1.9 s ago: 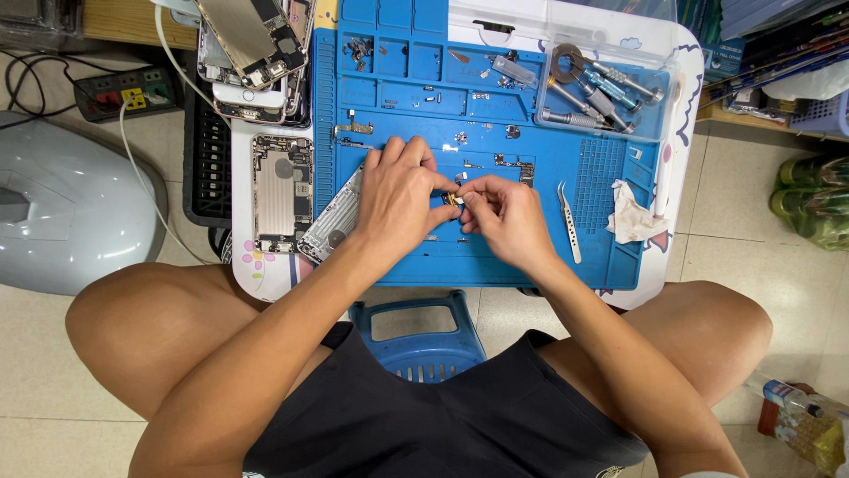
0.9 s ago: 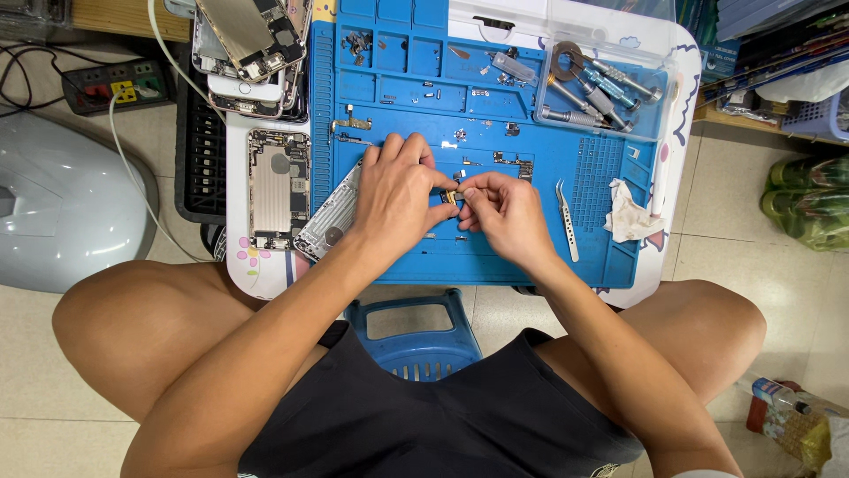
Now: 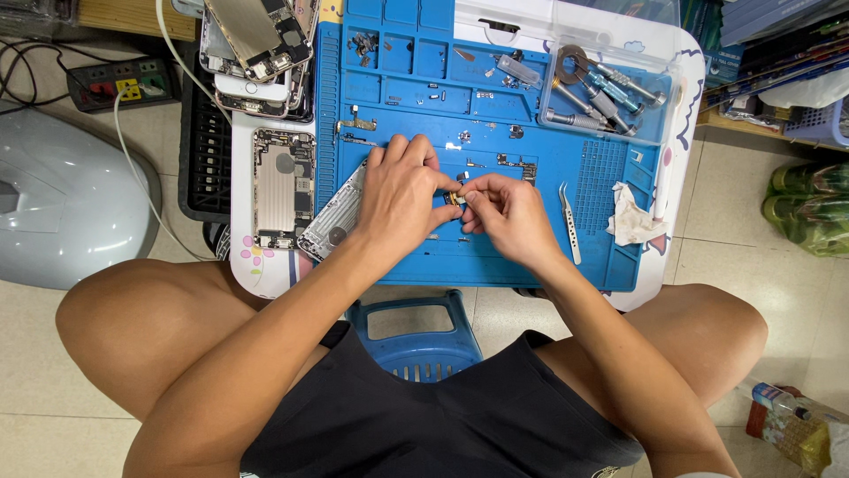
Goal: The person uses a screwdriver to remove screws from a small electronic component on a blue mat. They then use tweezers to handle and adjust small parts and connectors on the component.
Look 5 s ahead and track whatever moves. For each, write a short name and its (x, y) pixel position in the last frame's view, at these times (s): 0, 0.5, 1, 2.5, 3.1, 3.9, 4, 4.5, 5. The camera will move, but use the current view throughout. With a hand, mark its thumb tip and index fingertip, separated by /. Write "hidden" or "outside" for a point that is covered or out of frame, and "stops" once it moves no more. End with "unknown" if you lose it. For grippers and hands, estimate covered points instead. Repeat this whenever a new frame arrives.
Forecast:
small gold flex cable component: (452, 199) (454, 199) (455, 198) (453, 199) (454, 199) (455, 198) (459, 197) (459, 194) (431, 138)
small flat metal bracket: hidden hidden hidden hidden hidden (487, 177) (496, 172) (481, 134) (393, 62)
left hand: (454, 214)/(451, 193) (453, 216)/(450, 192) (453, 216)/(450, 192) (452, 219)/(450, 192) (452, 218)/(450, 191) (458, 218)/(455, 195) (456, 211)/(454, 196) (454, 208)/(450, 192) (432, 158)/(434, 132)
right hand: (471, 195)/(459, 197) (473, 195)/(463, 195) (475, 197)/(463, 197) (473, 197)/(461, 200) (473, 197)/(461, 202) (499, 173)/(489, 169) (508, 169)/(501, 159) (500, 132)/(495, 128) (418, 63)/(410, 56)

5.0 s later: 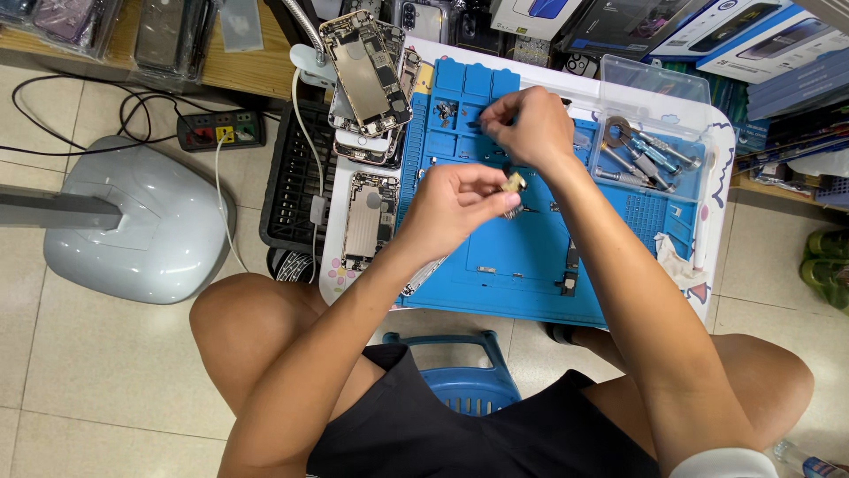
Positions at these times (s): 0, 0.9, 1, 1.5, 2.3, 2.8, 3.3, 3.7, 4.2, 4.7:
small gold flex cable component: (512, 186) (551, 208) (554, 211) (569, 232) (573, 238) (571, 237) (572, 240) (568, 236) (558, 235) (563, 240)
curved silver tweezers: hidden (628, 261) (638, 245) (629, 257) (624, 252) (622, 250) (619, 250) (642, 236) (611, 159) (548, 136)
left hand: (514, 202)/(512, 181) (555, 212)/(553, 209) (556, 215)/(556, 213) (571, 235)/(574, 236) (572, 242)/(578, 244) (571, 240)/(577, 242) (570, 243)/(578, 246) (568, 239)/(574, 239) (559, 247)/(556, 234) (557, 252)/(559, 240)
right hand: (493, 127)/(486, 122) (618, 247)/(621, 246) (632, 232)/(633, 230) (609, 261)/(623, 233) (598, 251)/(598, 249) (599, 250)/(599, 248) (599, 248)/(598, 252) (627, 239)/(624, 239) (589, 153)/(587, 151) (532, 133)/(528, 131)

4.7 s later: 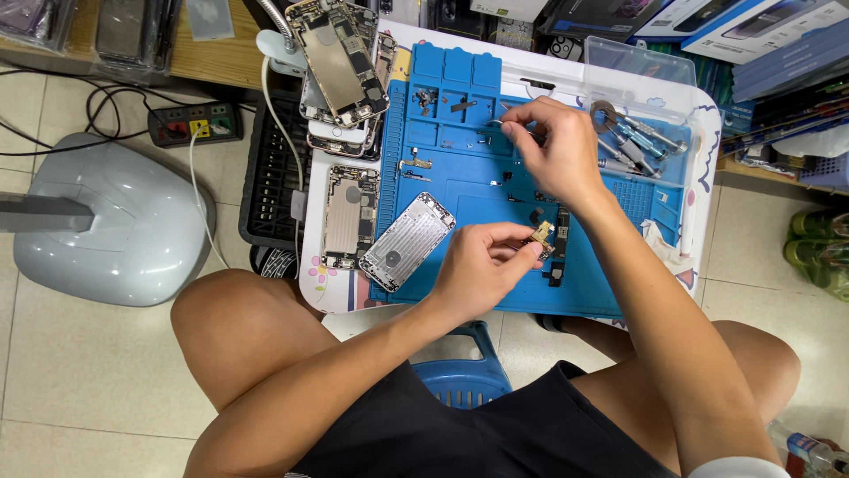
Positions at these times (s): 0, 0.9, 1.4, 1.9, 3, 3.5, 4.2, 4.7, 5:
small gold flex cable component: (543, 236) (540, 215) (536, 210) (561, 244) (552, 239) stops
curved silver tweezers: (524, 129) (436, 102) (530, 103) (624, 258) (582, 257) stops
left hand: (536, 249)/(539, 237) (534, 227)/(542, 225) (536, 222)/(536, 203) (560, 259)/(558, 240) (548, 239)/(555, 237) (548, 242)/(557, 242) (542, 241)/(550, 240) stops
right hand: (510, 125)/(505, 124) (415, 103)/(450, 89) (523, 100)/(513, 106) (600, 251)/(586, 212) (561, 249)/(561, 252) stops

